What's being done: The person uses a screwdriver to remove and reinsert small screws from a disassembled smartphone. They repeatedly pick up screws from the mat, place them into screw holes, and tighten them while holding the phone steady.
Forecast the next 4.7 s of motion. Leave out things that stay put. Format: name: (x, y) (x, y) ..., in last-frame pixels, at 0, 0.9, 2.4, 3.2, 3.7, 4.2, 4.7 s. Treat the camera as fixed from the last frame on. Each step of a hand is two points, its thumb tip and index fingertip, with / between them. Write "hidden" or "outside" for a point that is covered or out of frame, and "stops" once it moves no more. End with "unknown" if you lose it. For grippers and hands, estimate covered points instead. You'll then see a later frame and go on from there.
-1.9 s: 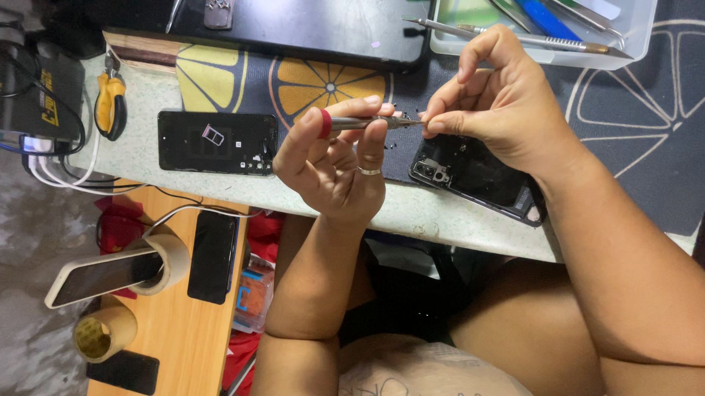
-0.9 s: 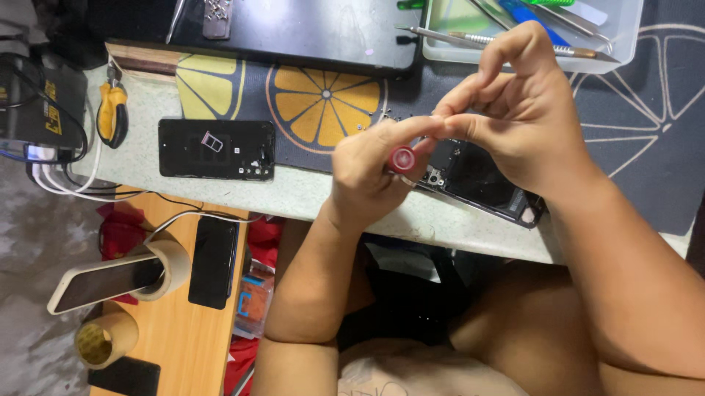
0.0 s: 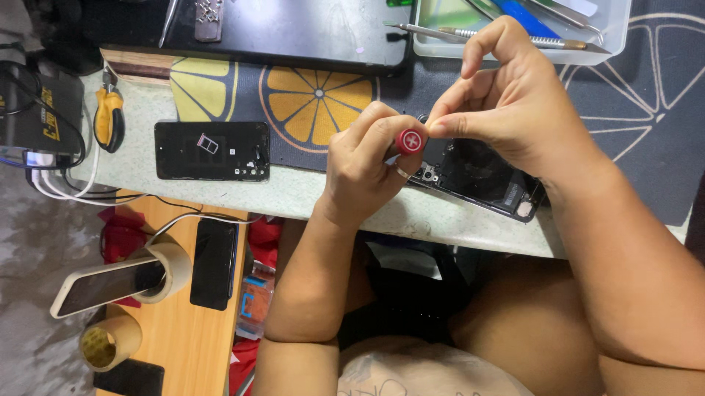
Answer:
red-capped precision screwdriver: (408, 144) (419, 124) (312, 99) (335, 122) (339, 122) (343, 112) (345, 111)
left hand: (426, 139)/(416, 125) (425, 121)/(409, 109) (323, 106)/(325, 97) (347, 118)/(300, 95) (354, 118)/(310, 98) (361, 114)/(294, 79) (363, 118)/(296, 107)
right hand: (438, 124)/(469, 68) (434, 108)/(474, 63) (425, 100)/(449, 60) (416, 109)/(436, 67) stops

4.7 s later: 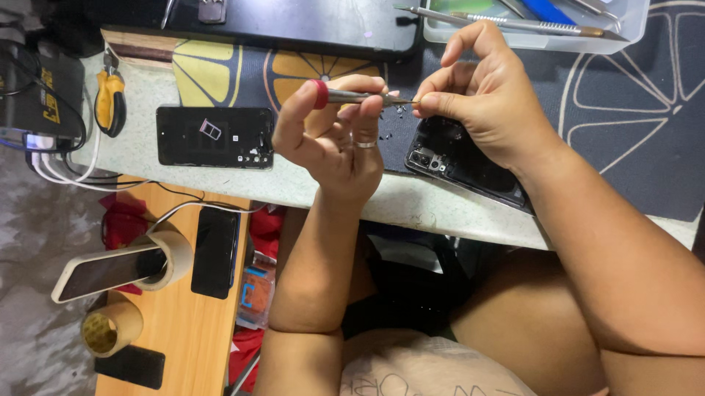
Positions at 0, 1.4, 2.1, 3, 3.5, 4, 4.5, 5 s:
left hand: (375, 104)/(307, 91) (383, 104)/(322, 101) (381, 110)/(318, 107) stops

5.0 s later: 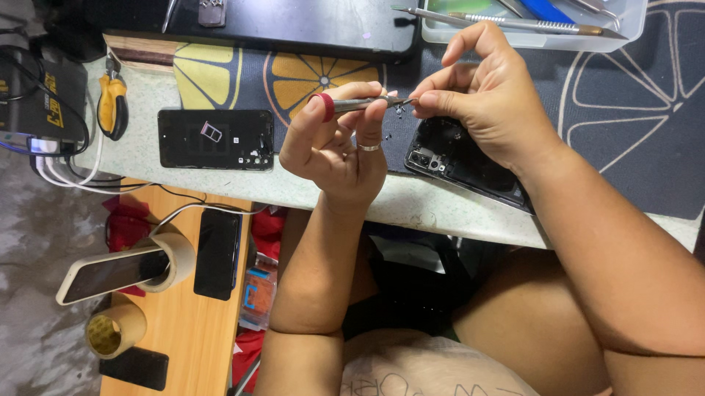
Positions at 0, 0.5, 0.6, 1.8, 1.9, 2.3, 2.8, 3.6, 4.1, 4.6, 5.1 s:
red-capped precision screwdriver: (358, 105) (337, 117) (337, 130) (352, 145) (358, 145) (372, 142) stops
tiny screw: (411, 101) (396, 116) (392, 131) (401, 159) (403, 161) stops
left hand: (383, 108)/(317, 106) (356, 120)/(287, 115) (355, 133)/(288, 127) (369, 148)/(316, 133) (374, 150)/(324, 131) (387, 150)/(343, 123) (389, 148)/(348, 126) stops
right hand: (426, 92)/(451, 58) (464, 93)/(488, 69) (467, 139)/(482, 108) (450, 203)/(442, 160) stops

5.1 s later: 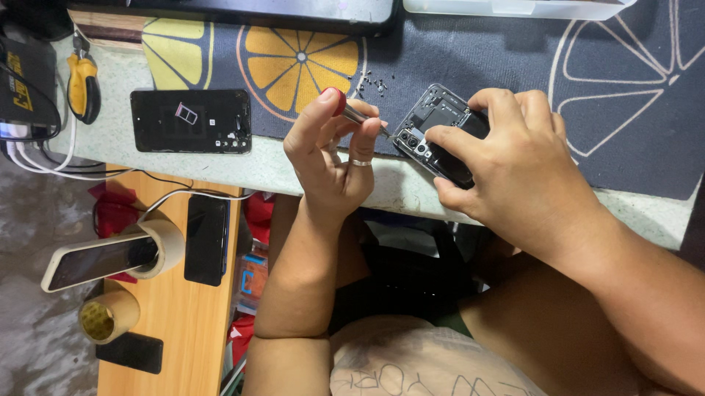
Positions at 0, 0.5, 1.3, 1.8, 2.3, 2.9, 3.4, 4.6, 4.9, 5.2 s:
red-capped precision screwdriver: (358, 117) (358, 117) (361, 119) (370, 127) (384, 127) (398, 129) (412, 135) (409, 136) (408, 136) (418, 140)
opened smartphone with exposed internals: (459, 143) (460, 143) (461, 144) (464, 144) (488, 139) stops
left hand: (374, 125)/(328, 97) (375, 122)/(329, 99) (377, 123)/(332, 102) (390, 133)/(353, 111) (397, 132)/(378, 116) (409, 129)/(393, 113) (430, 148)/(408, 137) (410, 132)/(407, 117) (415, 135)/(404, 120) (433, 143)/(416, 134)
right hand: (442, 185)/(432, 135) (442, 185)/(432, 135) (443, 185)/(433, 135) (446, 183)/(435, 136) (410, 157)/(406, 136) (408, 153)/(411, 135) (409, 154)/(411, 130) stops

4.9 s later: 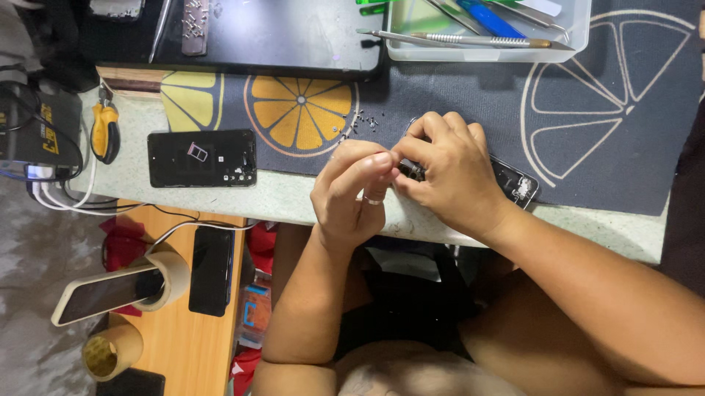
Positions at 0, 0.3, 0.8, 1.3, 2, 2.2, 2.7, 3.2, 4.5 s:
red-capped precision screwdriver: (388, 166) (396, 169) hidden hidden (397, 168) (399, 167) (378, 164) (359, 162) (310, 135)
opened smartphone with exposed internals: (466, 165) (466, 166) (466, 168) (465, 166) (465, 164) (465, 164) (465, 165) (453, 172) (460, 176)
left hand: (395, 165)/(382, 152) (411, 171)/(392, 163) (403, 172)/(397, 166) (401, 165)/(385, 161) (412, 170)/(395, 162) (410, 168)/(392, 161) (401, 170)/(393, 166) (386, 164)/(339, 147) (320, 118)/(259, 97)
right hand: (394, 180)/(398, 162) (393, 178)/(398, 160) (395, 181)/(399, 161) (394, 178)/(398, 163) (391, 178)/(398, 162) (393, 180)/(397, 162) (391, 180)/(398, 165) (426, 186)/(427, 139) (344, 299)/(347, 294)

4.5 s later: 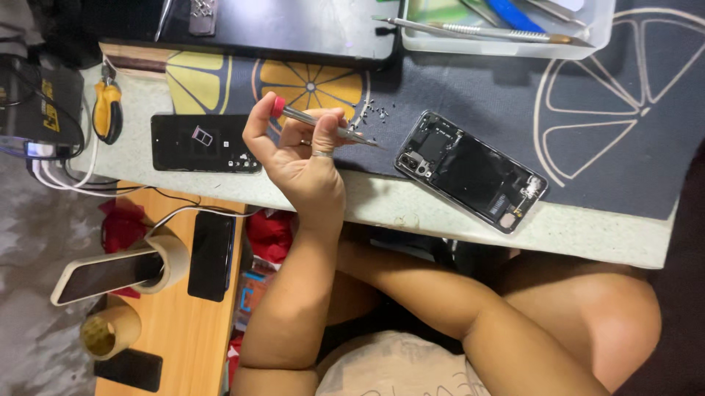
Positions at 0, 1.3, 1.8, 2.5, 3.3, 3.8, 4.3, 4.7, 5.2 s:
red-capped precision screwdriver: (319, 122) (310, 120) (326, 117) (326, 125) (327, 125) (357, 128) (380, 132) (382, 129) (341, 116)
opened smartphone with exposed internals: (471, 172) (471, 172) (468, 166) (472, 155) (470, 161) (470, 158) (471, 157) (470, 156) (462, 146)
left hand: (331, 104)/(267, 79) (318, 110)/(263, 95) (335, 113)/(283, 97) (335, 120)/(285, 108) (338, 122)/(287, 106) (380, 144)/(322, 110) (386, 143)/(348, 126) (387, 144)/(344, 127) (342, 125)/(295, 115)
right hand: (343, 285)/(346, 281) (445, 288)/(444, 252) (490, 223)/(490, 153) (495, 205)/(496, 151) (498, 212)/(497, 166) (497, 209)/(496, 160) (496, 208)/(494, 162) (494, 208)/(492, 159) (492, 200)/(494, 149)

